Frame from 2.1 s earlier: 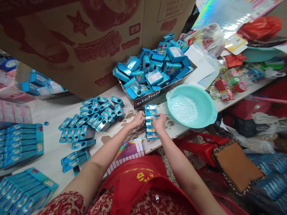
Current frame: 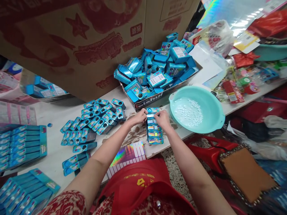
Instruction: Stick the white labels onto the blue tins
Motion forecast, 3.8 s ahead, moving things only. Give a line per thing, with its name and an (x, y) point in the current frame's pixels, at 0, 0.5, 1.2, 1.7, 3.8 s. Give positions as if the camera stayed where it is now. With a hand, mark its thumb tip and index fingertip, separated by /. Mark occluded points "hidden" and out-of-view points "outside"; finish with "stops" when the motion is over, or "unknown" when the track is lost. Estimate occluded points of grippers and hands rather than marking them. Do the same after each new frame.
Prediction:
tray of blue tins: (154, 126) (154, 126) (154, 126) (154, 126) (155, 134)
shiny sheet of white labels: (127, 157) (127, 157) (121, 162) (123, 159) (133, 132)
left hand: (146, 117)/(147, 114) (147, 119)/(146, 118) (126, 147)/(124, 150) (136, 150)/(137, 145) (154, 130)/(149, 124)
right hand: (155, 115)/(155, 117) (156, 114)/(159, 113) (132, 152)/(128, 148) (138, 147)/(138, 148) (153, 131)/(154, 126)

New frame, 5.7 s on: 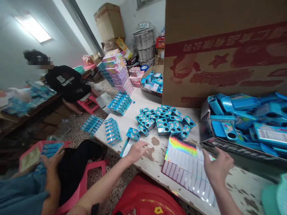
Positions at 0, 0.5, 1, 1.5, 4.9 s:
tray of blue tins: (116, 102) (116, 102) (116, 105) (114, 99) outside
tray of blue tins: (124, 105) (124, 105) (123, 106) (125, 102) outside
left hand: (148, 147)/(149, 145) (109, 94)/(112, 97) (115, 100)/(120, 104) (116, 97)/(120, 97) (247, 209)/(258, 211)
right hand: (205, 148)/(213, 146) (129, 102)/(131, 105) unknown

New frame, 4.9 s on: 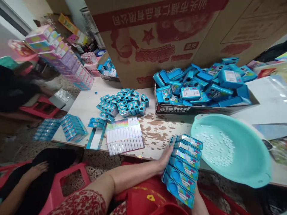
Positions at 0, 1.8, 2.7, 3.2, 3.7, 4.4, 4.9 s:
tray of blue tins: (185, 169) (167, 130) stops
tray of blue tins: (169, 165) hidden (158, 128) stops
shiny sheet of white labels: (124, 136) (125, 148) (126, 149) (123, 149) (120, 149) (122, 140) (128, 140)
white label: hidden hidden hidden hidden hidden (133, 141) (152, 130)
left hand: (173, 146)/(182, 145) (118, 133)/(120, 133) (130, 142)/(133, 145) (134, 146)/(134, 146) (128, 141)/(131, 141) (129, 141)/(138, 138) (148, 126)/(144, 133)

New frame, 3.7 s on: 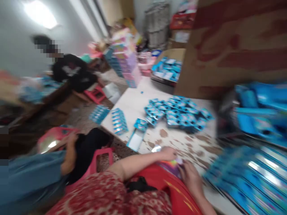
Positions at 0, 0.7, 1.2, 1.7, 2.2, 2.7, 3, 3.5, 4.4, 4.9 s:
shiny sheet of white labels: (170, 164) (198, 171) (211, 176) (211, 176) (211, 176) (177, 161) (171, 159) (175, 161) (189, 170) (170, 157)
white label: hidden (210, 176) (255, 180) (264, 175) (270, 183) stops
white label: hidden hidden hidden hidden hidden hidden hidden (191, 166) (254, 186) (259, 191)
left hand: (176, 157)/(180, 158) (204, 173)/(209, 170) (242, 166)/(225, 169) (253, 165)/(237, 167) (253, 186)/(247, 163) (178, 156)/(175, 158) (177, 153)/(175, 156) (187, 152)/(187, 154) (238, 176)/(232, 169) (174, 153)/(171, 153)
right hand: (181, 167)/(179, 167) (217, 184)/(215, 192) (274, 191)/(264, 193) (276, 183)/(272, 184) (286, 187)/(286, 193) (187, 165)/(184, 159) (180, 167)/(178, 159) (191, 169)/(192, 174) (274, 194)/outside (184, 163)/(183, 155)

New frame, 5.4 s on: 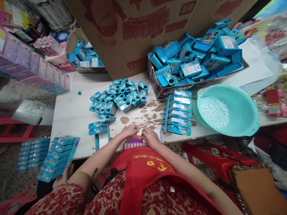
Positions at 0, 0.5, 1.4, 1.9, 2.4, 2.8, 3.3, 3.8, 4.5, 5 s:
tray of blue tins: (180, 112) (180, 112) (180, 110) (174, 115) (67, 128) (70, 138) stops
shiny sheet of white labels: (136, 140) (142, 141) (138, 137) (138, 137) (138, 137) (137, 139) (139, 140) (140, 139) (146, 137) (146, 137)
white label: (180, 113) (180, 113) (181, 112) (174, 115) hidden hidden hidden hidden hidden hidden
white label: (180, 121) (180, 121) (179, 120) (174, 124) hidden hidden hidden hidden hidden hidden
white label: hidden (156, 134) (177, 128) (172, 134) hidden hidden hidden hidden hidden hidden
white label: hidden hidden hidden hidden hidden hidden hidden hidden (166, 118) (171, 116)
left hand: (137, 131)/(138, 132) (154, 136)/(153, 140) (173, 129)/(166, 114) (171, 116)/(174, 115) (64, 136)/(66, 132) (69, 141)/(69, 140) (136, 131)/(136, 133) (135, 129)/(135, 132) (163, 116)/(163, 115) (162, 117)/(161, 117)
right hand: (142, 136)/(142, 136) (162, 135)/(161, 139) (187, 124)/(191, 117) unknown

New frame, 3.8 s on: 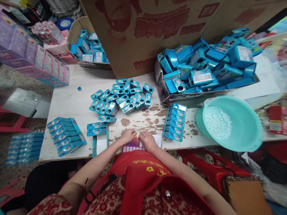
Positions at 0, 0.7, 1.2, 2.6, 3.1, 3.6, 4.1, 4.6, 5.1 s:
shiny sheet of white labels: (140, 143) (147, 142) (147, 142) (141, 144) (150, 143) (150, 143) (139, 144) (141, 142) (150, 144)
white label: hidden (171, 126) (176, 123) stops
white label: hidden hidden hidden (151, 137) (175, 128) stops
white label: hidden hidden hidden hidden hidden hidden hidden (138, 136) (173, 137)
left hand: (135, 132)/(135, 135) (168, 124)/(168, 122) (165, 123)/(164, 122) (148, 139)/(148, 138) (169, 126)/(170, 124) (139, 133)/(135, 132) (130, 134)/(127, 137) (136, 134)/(135, 134) (168, 133)/(168, 133)
right hand: (139, 139)/(139, 139) (176, 125)/(176, 127) (182, 122)/(185, 122) (152, 138)/(153, 140) (179, 128)/(182, 129) (174, 134)/(175, 132) (134, 142)/(132, 139) (140, 136)/(141, 138) (177, 137)/(177, 139)

